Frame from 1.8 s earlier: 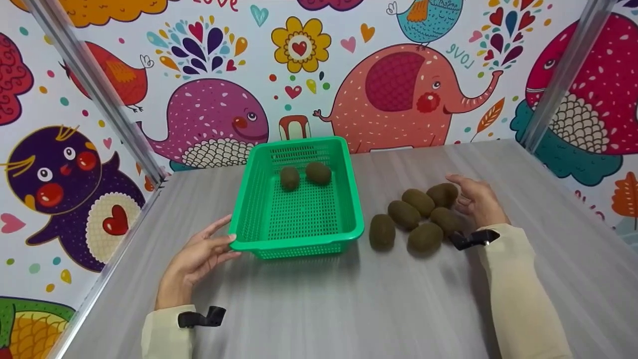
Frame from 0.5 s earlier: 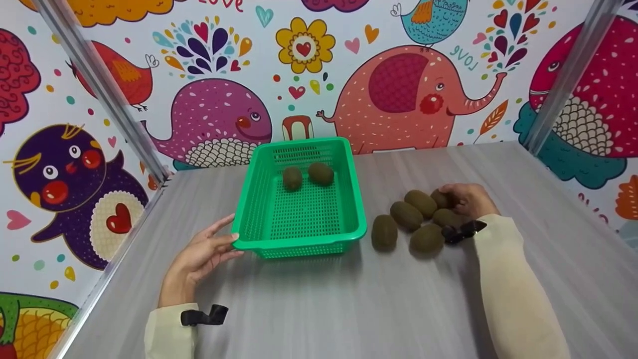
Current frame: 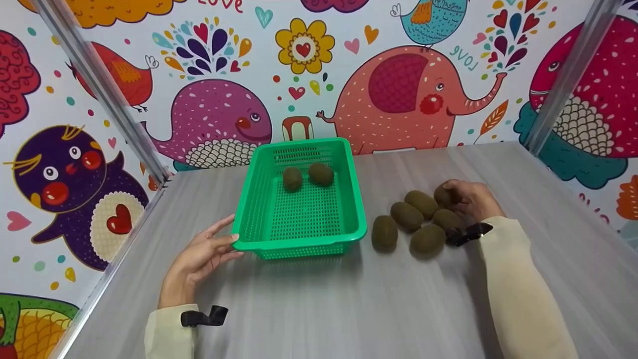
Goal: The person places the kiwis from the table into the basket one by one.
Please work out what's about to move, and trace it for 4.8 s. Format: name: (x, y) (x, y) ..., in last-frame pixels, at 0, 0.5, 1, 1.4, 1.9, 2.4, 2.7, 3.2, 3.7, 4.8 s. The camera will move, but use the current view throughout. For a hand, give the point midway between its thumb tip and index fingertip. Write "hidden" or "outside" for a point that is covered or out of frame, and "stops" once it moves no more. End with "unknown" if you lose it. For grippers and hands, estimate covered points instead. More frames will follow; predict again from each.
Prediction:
brown kiwi: (447, 195) (446, 183) (436, 177) (422, 169) (408, 160) (387, 151) (372, 149) (342, 153) (321, 156) (299, 169)
right hand: (442, 191) (445, 183) (435, 176) (425, 166) (408, 157) (388, 147) (375, 145) (344, 149) (323, 156) (301, 171)

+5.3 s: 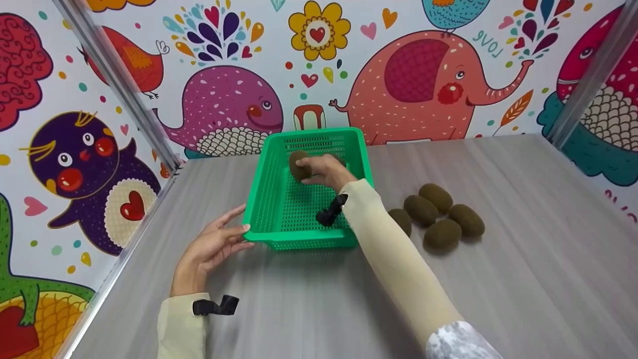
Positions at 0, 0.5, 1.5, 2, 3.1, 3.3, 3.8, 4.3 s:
brown kiwi: (300, 167) (301, 184) stops
right hand: (302, 166) (299, 166) (303, 158) (317, 161) (397, 163) (410, 163) (442, 165) (464, 174)

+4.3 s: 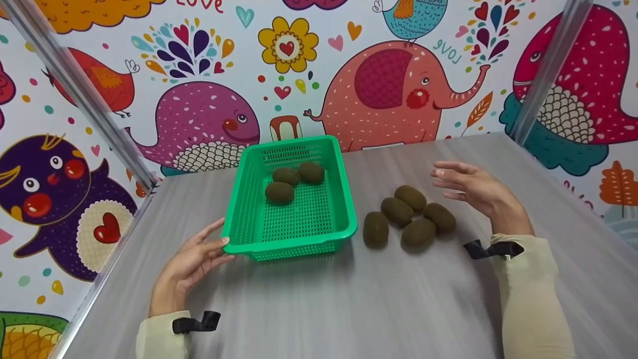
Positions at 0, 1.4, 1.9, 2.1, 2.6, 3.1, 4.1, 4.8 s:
brown kiwi: (440, 218) (440, 219) (442, 218) (443, 215) (442, 200) (429, 194) (395, 182) (370, 174)
right hand: (433, 174) (435, 213) (437, 213) (440, 210) (441, 197) (430, 190) (397, 179) (374, 169)

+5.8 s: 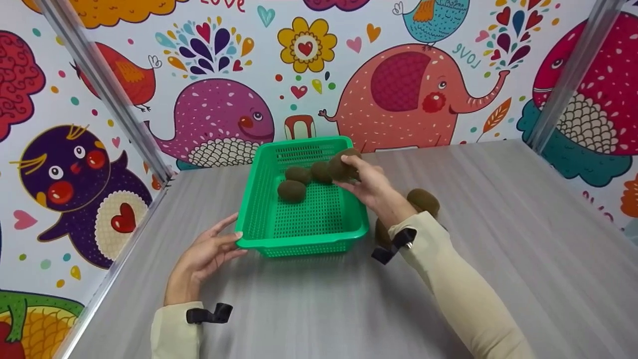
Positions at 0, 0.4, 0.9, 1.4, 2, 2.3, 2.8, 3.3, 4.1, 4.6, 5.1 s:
brown kiwi: (344, 166) (330, 167) (325, 168) (319, 172) (318, 180) (318, 185) (315, 187) (321, 197) stops
right hand: (347, 161) (334, 161) (329, 162) (322, 166) (319, 176) (321, 181) (324, 177) (330, 173) (368, 161) (397, 168) (417, 165)

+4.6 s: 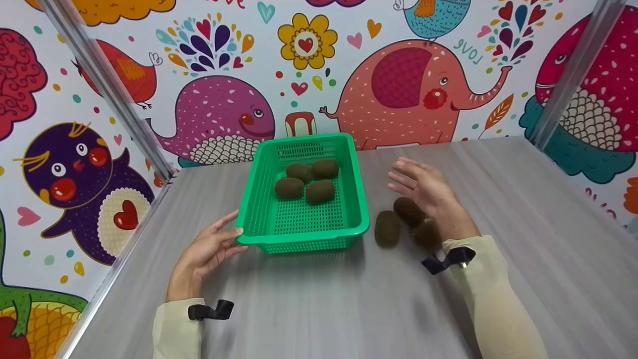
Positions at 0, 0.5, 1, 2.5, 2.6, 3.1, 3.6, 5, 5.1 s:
brown kiwi: (424, 198) (424, 198) (424, 198) (424, 198) (424, 198) (423, 199) (423, 198) (427, 179) (427, 178)
right hand: (397, 164) (418, 161) (429, 168) (431, 194) (431, 195) (425, 199) (424, 201) (426, 177) (427, 177)

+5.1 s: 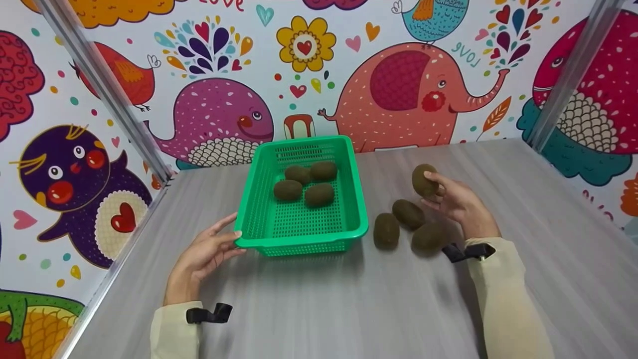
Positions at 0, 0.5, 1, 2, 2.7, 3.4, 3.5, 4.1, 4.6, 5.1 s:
brown kiwi: (426, 181) (419, 177) (411, 175) (376, 184) (352, 194) (323, 195) (319, 193) (298, 184) (288, 185) (285, 186)
right hand: (426, 179) (420, 176) (412, 173) (379, 178) (353, 191) (322, 191) (318, 189) (300, 175) (287, 177) (287, 178)

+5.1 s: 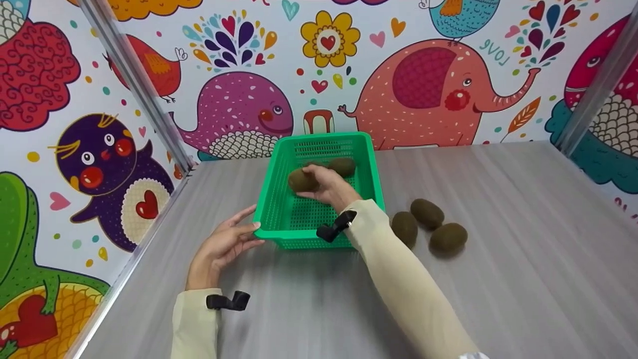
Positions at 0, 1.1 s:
brown kiwi: (303, 181) (297, 197)

